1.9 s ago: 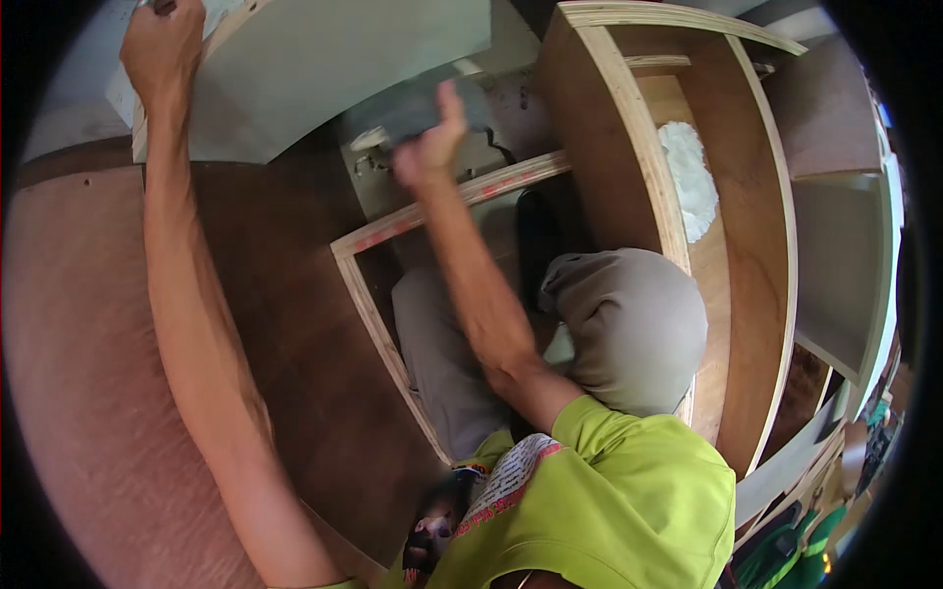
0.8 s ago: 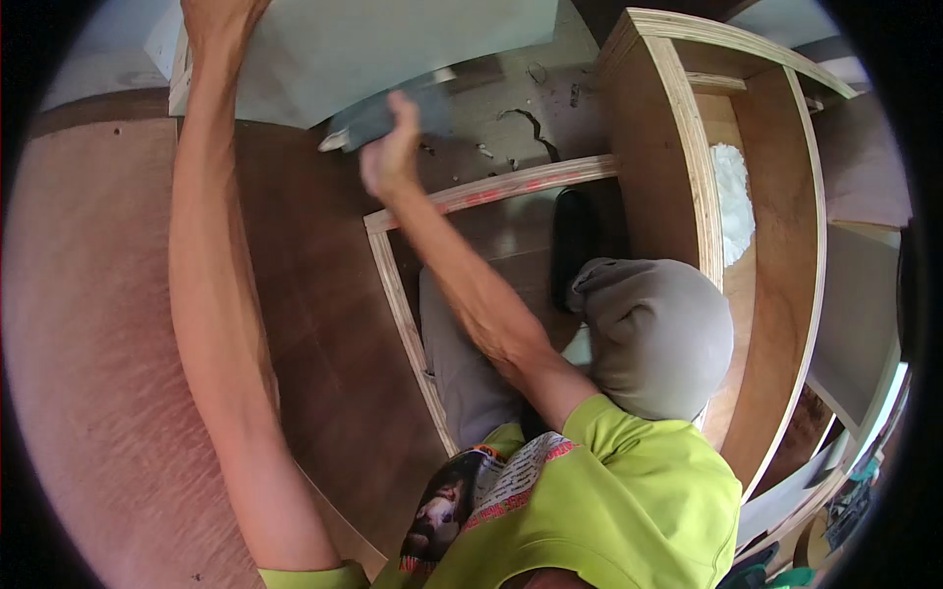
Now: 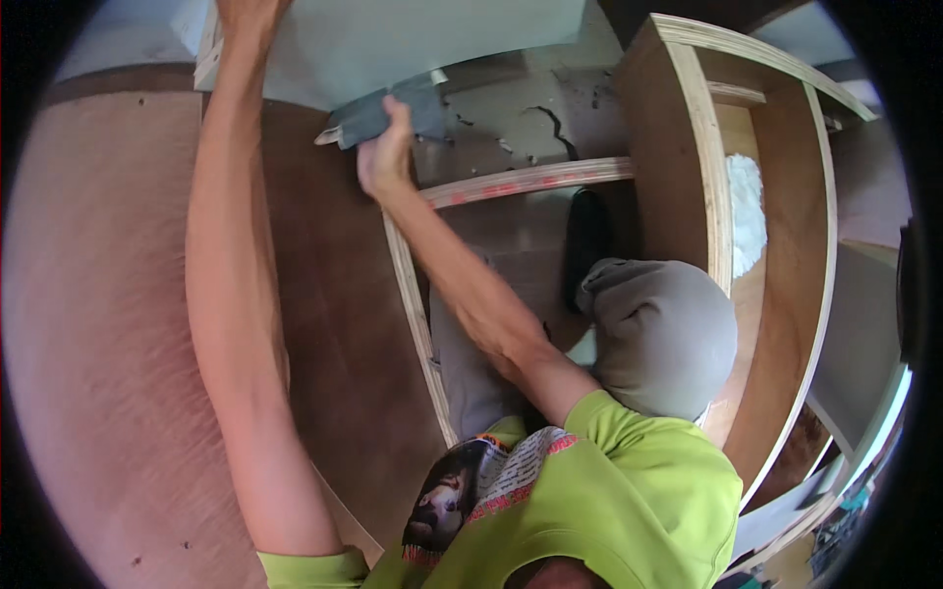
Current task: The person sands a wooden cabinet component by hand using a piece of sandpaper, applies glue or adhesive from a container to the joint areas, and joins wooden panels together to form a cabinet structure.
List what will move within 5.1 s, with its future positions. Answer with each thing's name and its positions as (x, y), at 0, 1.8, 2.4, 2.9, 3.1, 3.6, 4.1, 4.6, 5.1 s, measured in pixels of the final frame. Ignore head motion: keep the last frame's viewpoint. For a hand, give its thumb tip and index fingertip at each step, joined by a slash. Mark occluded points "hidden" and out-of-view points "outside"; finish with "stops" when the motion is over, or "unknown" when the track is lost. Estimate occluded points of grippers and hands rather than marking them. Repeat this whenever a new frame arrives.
dark gray sandpaper sheet: (386, 112) (378, 127) (399, 119) (426, 114) (604, 123) (604, 143) (494, 148) (447, 101) (358, 134)
left hand: outside outside outside outside (271, 93)/(251, 82) (504, 360)/(462, 330) (434, 276)/(405, 250) outside outside
right hand: (398, 104)/(381, 95) (400, 117)/(381, 108) (398, 107)/(381, 101) (447, 104)/(424, 101) (553, 84)/(514, 73) (537, 95)/(504, 80) (506, 145)/(487, 136) (451, 84)/(431, 74) (381, 113)/(364, 108)

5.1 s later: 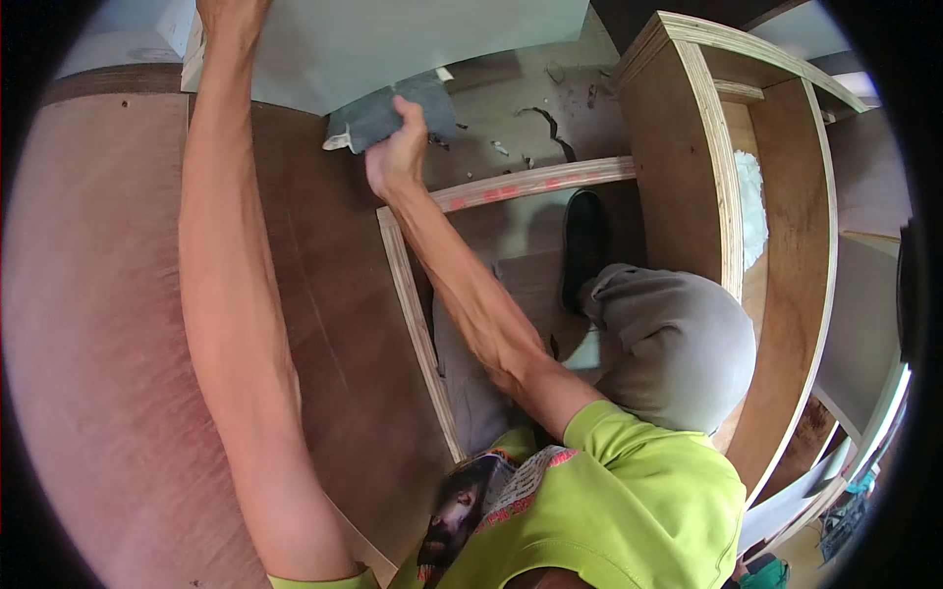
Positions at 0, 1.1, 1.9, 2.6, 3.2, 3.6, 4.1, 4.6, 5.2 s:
dark gray sandpaper sheet: (390, 112) (411, 113) (424, 109) (435, 111) (482, 90) (512, 146) (525, 163) (556, 170) (553, 173)
left hand: outside outside outside outside outside outside (375, 146)/(369, 139) (329, 126)/(334, 111) (349, 118)/(345, 109)
right hand: (415, 94)/(397, 87) (421, 101)/(402, 91) (427, 102)/(409, 90) (443, 103)/(423, 92) (505, 73)/(484, 64) (520, 164)/(508, 152) (531, 185)/(515, 171) (563, 191)/(557, 175) (556, 195)/(553, 178)

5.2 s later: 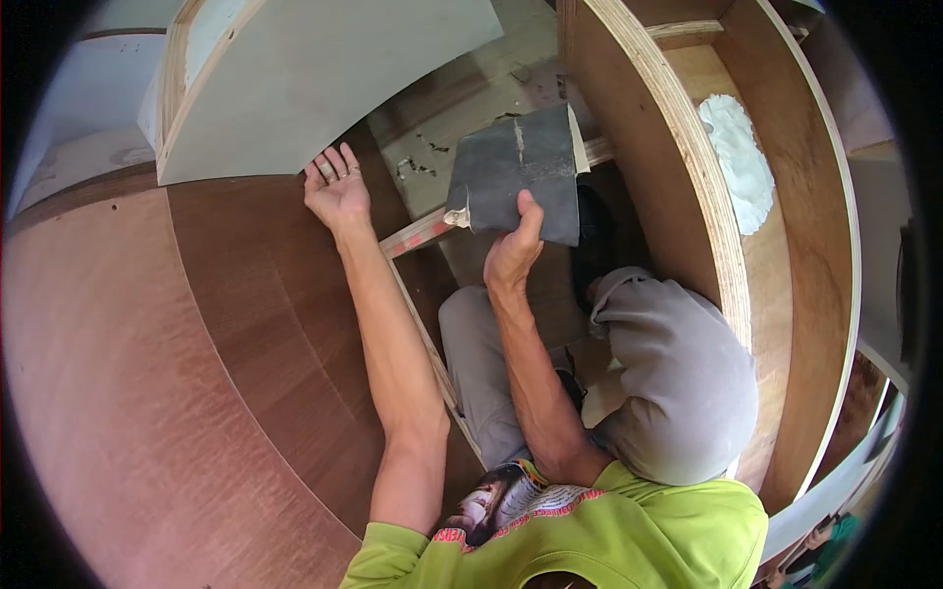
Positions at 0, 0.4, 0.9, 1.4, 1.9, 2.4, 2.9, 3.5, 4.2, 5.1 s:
dark gray sandpaper sheet: (516, 174) (517, 173) (520, 171) (521, 171) (524, 172) (525, 172) (482, 146) (764, 121) (792, 201) (780, 193)
left hand: (312, 167)/(310, 159) (352, 144)/(350, 130) (344, 148)/(342, 135) (354, 134)/(357, 121) (368, 123)/(373, 116) (373, 113)/(379, 110) (410, 183)/(413, 174) (343, 129)/(349, 115) (189, 84)/(188, 65) outside
right hand: (523, 196)/(518, 180) (524, 196)/(517, 183) (525, 194)/(519, 183) (527, 193)/(520, 181) (528, 193)/(522, 181) (530, 193)/(523, 180) (478, 193)/(465, 171) (832, 253)/(797, 157) (838, 243)/(844, 200) outside

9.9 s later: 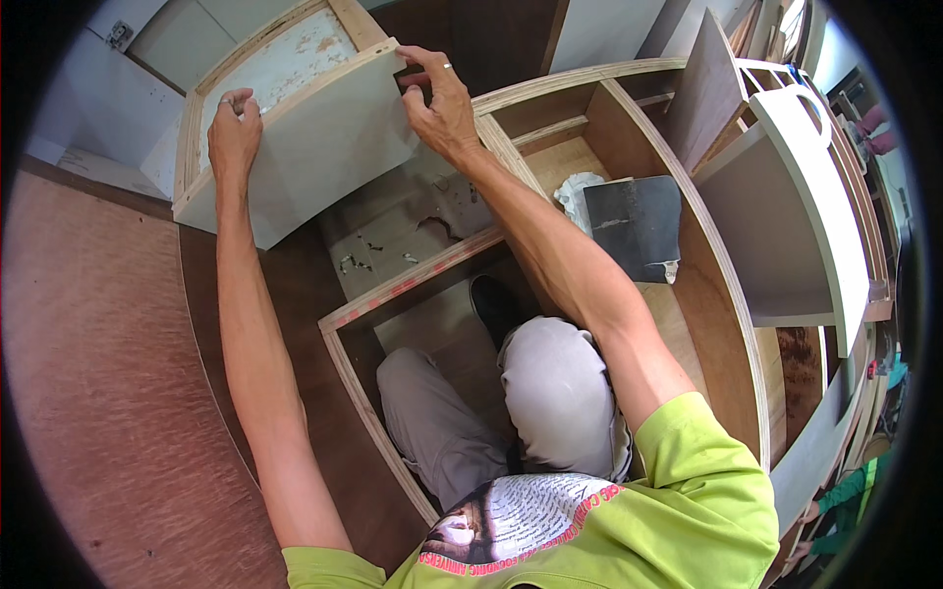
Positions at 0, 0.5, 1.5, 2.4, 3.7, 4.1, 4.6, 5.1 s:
right hand: (415, 89)/(405, 53) (416, 89)/(403, 51) (414, 91)/(405, 53) (413, 90)/(404, 55) (412, 92)/(401, 55) (413, 90)/(401, 54) (416, 88)/(403, 52) (410, 96)/(391, 67)

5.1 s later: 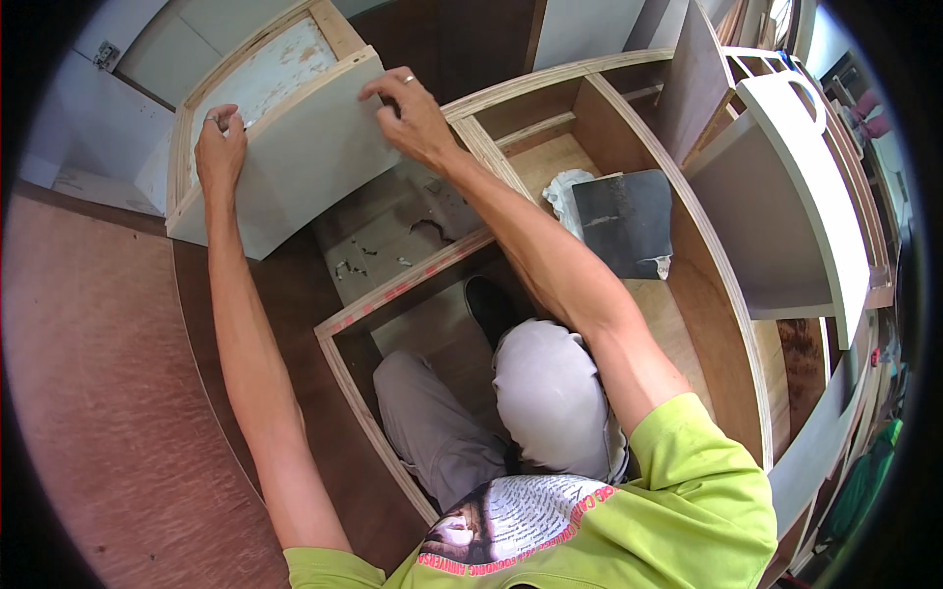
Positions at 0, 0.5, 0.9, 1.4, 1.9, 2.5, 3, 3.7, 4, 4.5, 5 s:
right hand: (387, 105)/(366, 77) (383, 98)/(375, 63) (393, 95)/(382, 69) (411, 99)/(409, 74) (367, 85)/(376, 76) (367, 80)/(369, 70) (364, 85)/(372, 70) (365, 84)/(370, 70) (365, 84)/(369, 68) (366, 85)/(372, 67) (362, 91)/(367, 76)

